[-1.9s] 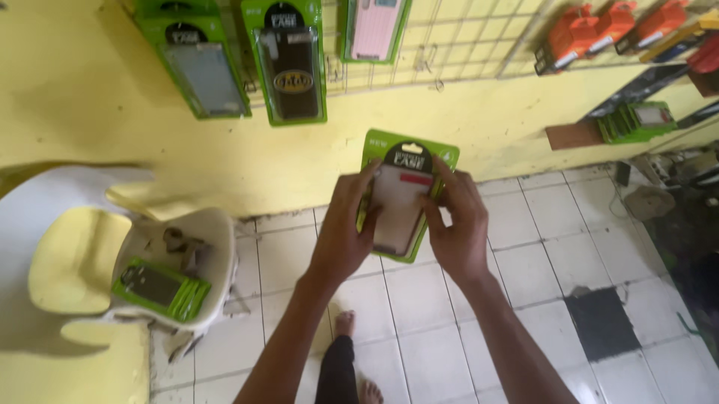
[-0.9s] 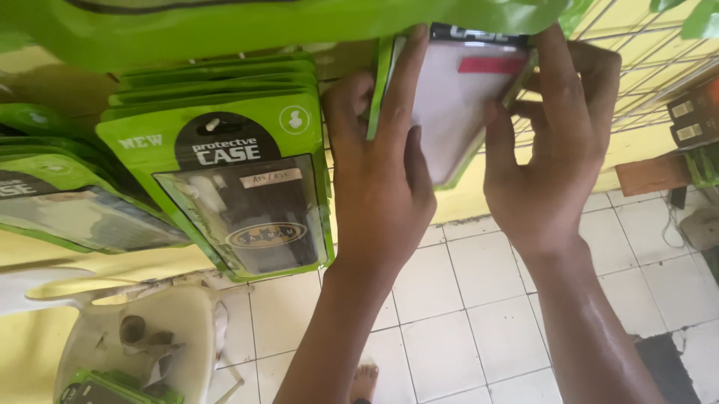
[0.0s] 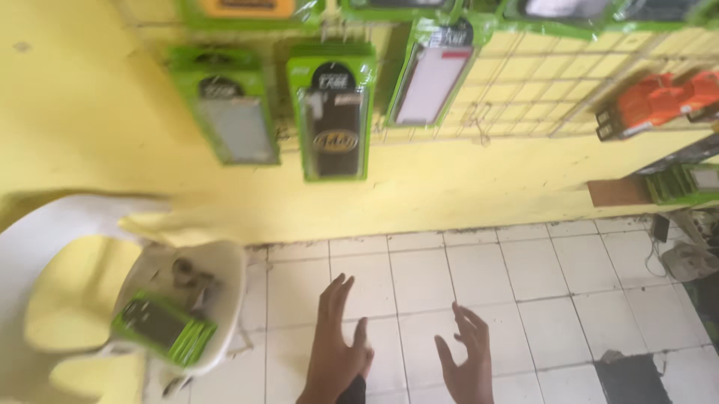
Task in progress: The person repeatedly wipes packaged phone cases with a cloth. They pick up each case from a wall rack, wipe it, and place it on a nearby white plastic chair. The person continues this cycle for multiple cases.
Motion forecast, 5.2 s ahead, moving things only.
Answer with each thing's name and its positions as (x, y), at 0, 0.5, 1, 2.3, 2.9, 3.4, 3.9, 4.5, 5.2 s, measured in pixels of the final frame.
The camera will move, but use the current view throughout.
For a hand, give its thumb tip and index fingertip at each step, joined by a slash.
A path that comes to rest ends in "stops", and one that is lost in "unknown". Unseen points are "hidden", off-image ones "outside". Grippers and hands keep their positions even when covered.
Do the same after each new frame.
black phone case in green package: (158, 325) (158, 325) (158, 325) (137, 353) (152, 378) outside (60, 358) outside outside
dark gray-brown cloth: (193, 281) (193, 281) (193, 281) (193, 281) (199, 285) (39, 338) outside (112, 291) (179, 360)
left hand: (364, 324)/(352, 280) outside outside (120, 362)/(109, 372) (114, 398)/(121, 385) outside/(48, 379) outside outside outside
right hand: (438, 335)/(453, 301) outside outside (152, 327)/(147, 309) (188, 276)/(192, 269) outside outside outside/(25, 391) outside

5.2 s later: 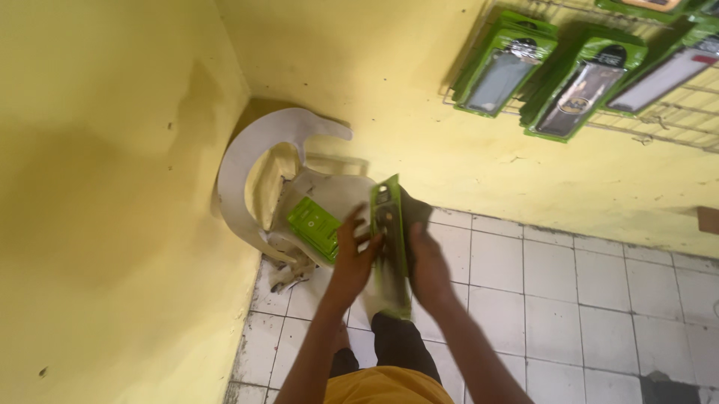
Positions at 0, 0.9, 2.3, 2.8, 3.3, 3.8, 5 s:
black phone case in green package: (390, 247) (341, 237) (356, 283) (410, 285) (536, 300) (598, 189) (637, 97)
dark gray-brown cloth: (413, 222) (329, 227) (352, 201) stops
left hand: (375, 235)/(360, 207) (325, 211)/(345, 200) (327, 248)/(347, 242) (408, 263)/(413, 248) (564, 293)/(555, 246) (651, 185)/(682, 138) (680, 104)/(714, 42)
right hand: (422, 227)/(400, 227) (354, 268)/(335, 239) (383, 238)/(383, 229) (423, 286)/(423, 271) (601, 308)/(611, 285) (686, 194)/outside (706, 103)/outside

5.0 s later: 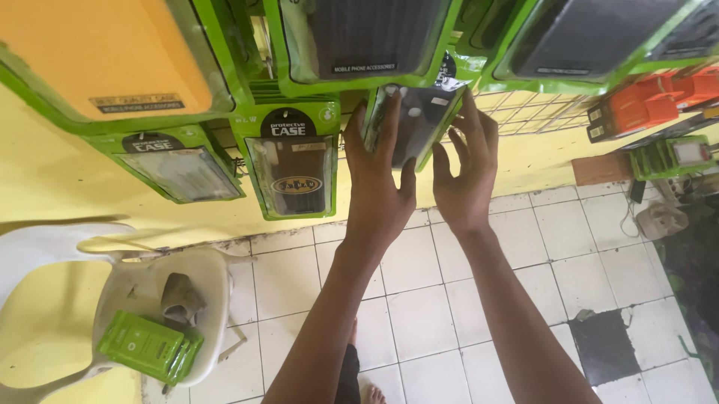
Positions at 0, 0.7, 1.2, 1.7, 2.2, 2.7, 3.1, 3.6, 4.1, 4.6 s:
black phone case in green package: (413, 116) (380, 95) stops
mint phone case in green package: (144, 345) (144, 345) (144, 345) (151, 329) (160, 336) (145, 347) (138, 353) (134, 351) (141, 365) (149, 345)
dark gray-brown cloth: (181, 299) (181, 299) (181, 299) (181, 299) (181, 299) (181, 299) (182, 274) (187, 279) (264, 297) (199, 355)
left hand: (410, 163)/(396, 93) (313, 356)/(299, 328) outside (121, 377)/(106, 370) (134, 368)/(116, 365) (80, 373)/(94, 366) (72, 376)/(85, 370) (65, 383)/(79, 374) outside/(88, 401) outside/(101, 391)
right hand: (443, 148)/(469, 89) (397, 330)/(402, 295) outside/(212, 383) (150, 347)/(143, 325) (147, 345)/(143, 327) (113, 355)/(98, 348) (169, 273)/(150, 266) (160, 286)/(163, 269) (227, 335)/(237, 328) (195, 368)/(196, 362)

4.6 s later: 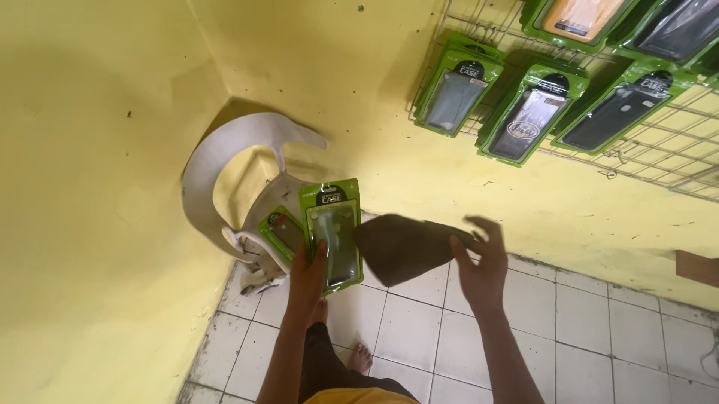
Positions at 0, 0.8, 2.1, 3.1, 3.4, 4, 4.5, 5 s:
mint phone case in green package: (334, 237) (367, 236) (353, 242) (385, 248) (375, 257) (308, 224) (295, 212) (269, 241)
dark gray-brown cloth: (407, 247) (403, 223) (363, 201) (412, 218) (440, 227) (316, 232) (337, 219) (351, 218)
left hand: (323, 243)/(325, 241) (357, 244)/(351, 222) (340, 236)/(357, 218) (373, 241)/(396, 229) (367, 259)/(376, 247) (282, 210)/(307, 205) (256, 190)/(266, 193) (252, 219)/(251, 221)
right hand: (452, 236)/(452, 234) (408, 247)/(409, 231) (353, 239)/(347, 198) (397, 255)/(403, 215) (456, 229)/(438, 233) (299, 255)/(290, 214) (298, 200)/(301, 197) (337, 206)/(345, 199)

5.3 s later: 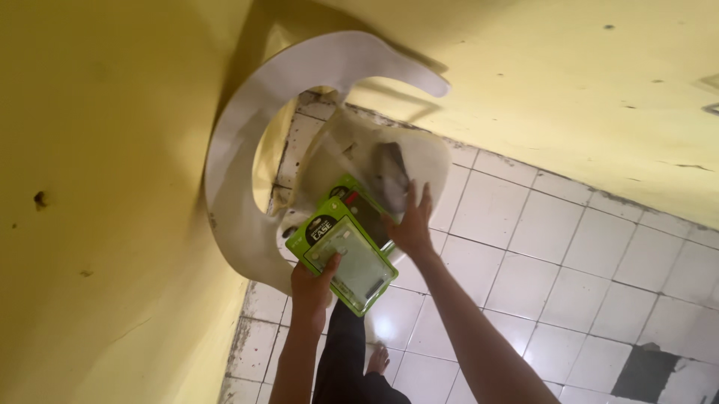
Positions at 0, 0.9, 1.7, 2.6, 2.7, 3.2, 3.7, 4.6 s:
mint phone case in green package: (343, 256) outside outside outside outside stops
left hand: (338, 258)/(332, 249) (590, 389)/(576, 374) outside outside outside (585, 361)/(580, 324) (410, 344)/(402, 326) (364, 220)/(344, 217)
right hand: (389, 215)/(414, 187) outside/(615, 378) outside outside outside (638, 371)/(630, 350) (482, 337)/(475, 324) (381, 223)/(387, 205)

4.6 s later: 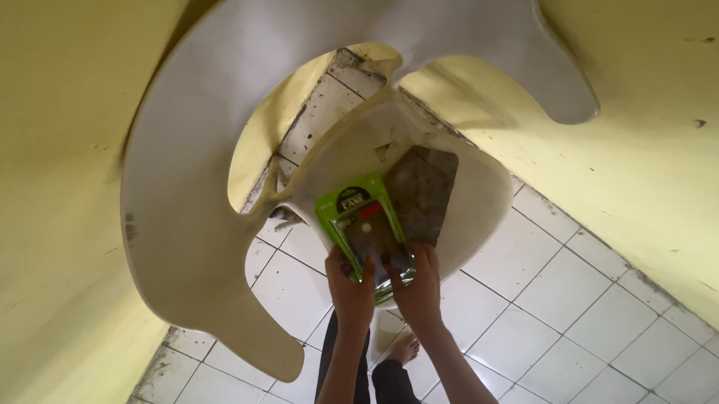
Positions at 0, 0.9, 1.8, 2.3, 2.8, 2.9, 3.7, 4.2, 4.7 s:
dark phone case with red sticker in green package: (365, 232) (356, 341) outside outside outside outside outside outside (350, 346)
dark gray-brown cloth: (421, 193) (490, 277) hidden outside hidden outside outside outside (421, 224)
left hand: (369, 256)/(342, 245) (360, 378)/(340, 323) outside unknown
right hand: (391, 265)/(405, 243) (492, 288)/(492, 268) unknown

